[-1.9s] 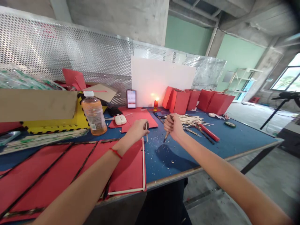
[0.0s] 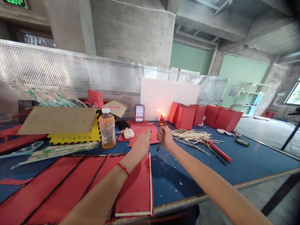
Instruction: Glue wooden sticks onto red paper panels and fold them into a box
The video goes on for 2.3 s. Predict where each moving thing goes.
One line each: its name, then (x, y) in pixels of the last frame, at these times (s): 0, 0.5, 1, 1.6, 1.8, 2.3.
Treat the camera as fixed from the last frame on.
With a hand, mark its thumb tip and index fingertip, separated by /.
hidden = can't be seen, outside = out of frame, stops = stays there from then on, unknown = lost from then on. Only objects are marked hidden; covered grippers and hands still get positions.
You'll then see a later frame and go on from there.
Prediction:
wooden-handled carving knife: (160, 144) (165, 151) (165, 146) (160, 150) (159, 152) (165, 142)
left hand: (148, 137)/(149, 132) (150, 137)/(152, 134) (153, 137)/(155, 136) (153, 139)/(154, 137) (153, 139)/(155, 138) (150, 137)/(151, 136)
right hand: (160, 127)/(164, 134) (164, 130)/(170, 137) (164, 129)/(169, 136) (158, 128)/(164, 135) (159, 128)/(164, 135) (161, 127)/(166, 134)

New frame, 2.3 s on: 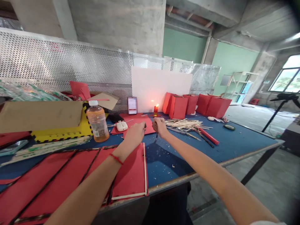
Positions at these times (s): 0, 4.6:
wooden-handled carving knife: (157, 133) (152, 146)
left hand: (143, 129)/(144, 128) (153, 140)/(150, 142)
right hand: (153, 118)/(158, 125) (150, 128)/(155, 138)

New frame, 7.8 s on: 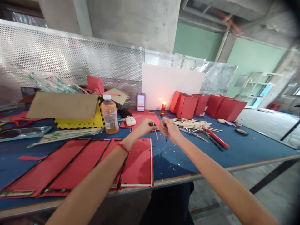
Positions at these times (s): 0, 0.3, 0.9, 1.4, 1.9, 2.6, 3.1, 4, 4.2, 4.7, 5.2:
short wooden stick: (145, 135) (141, 133) (139, 139) (141, 141) (143, 141) (145, 141) stops
wooden-handled carving knife: (167, 136) (175, 133) (175, 133) (175, 133) (175, 133) (175, 133) (175, 133) (167, 122) (154, 122) (148, 133) (149, 133)
right hand: (160, 120)/(165, 130) (153, 133)/(154, 132) (143, 139)/(142, 139) (148, 139)/(142, 141) (151, 139)/(147, 141) (152, 139)/(149, 140) (153, 140)/(149, 141) (166, 124)/(165, 125) (153, 119)/(154, 117) (146, 112)/(151, 124) (150, 112)/(153, 123)

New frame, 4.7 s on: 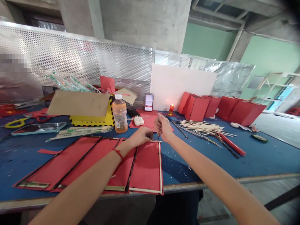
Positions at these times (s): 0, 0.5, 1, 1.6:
short wooden stick: (155, 141) (155, 141) (154, 141) (165, 140)
wooden-handled carving knife: (159, 133) (160, 133) (161, 133) (184, 138)
left hand: (149, 140)/(151, 140) (150, 141)/(151, 140) (149, 140)/(151, 141) (160, 140)/(165, 139)
right hand: (158, 112)/(161, 124) (161, 112)/(163, 123) (162, 110)/(165, 121) (199, 114)/(194, 132)

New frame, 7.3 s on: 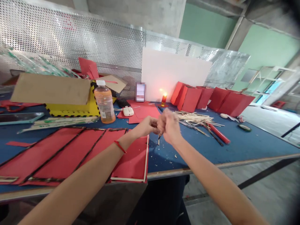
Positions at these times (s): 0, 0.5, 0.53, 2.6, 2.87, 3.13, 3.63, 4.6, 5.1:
right hand: (161, 111)/(163, 125) (161, 113)/(164, 126) (163, 111)/(166, 125) (161, 110)/(162, 121) (163, 115)/(165, 128) (171, 109)/(170, 125) (161, 120)/(164, 132) (156, 111)/(161, 123) (156, 113)/(161, 124)

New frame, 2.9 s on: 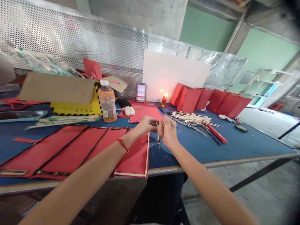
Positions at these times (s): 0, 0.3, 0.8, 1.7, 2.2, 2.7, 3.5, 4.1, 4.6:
right hand: (165, 114)/(166, 127) (172, 108)/(171, 124) (163, 118)/(165, 130) (158, 110)/(162, 122) (158, 111)/(163, 122) (157, 110)/(162, 122) (162, 107)/(165, 119) (162, 109)/(164, 120) (164, 110)/(166, 121)

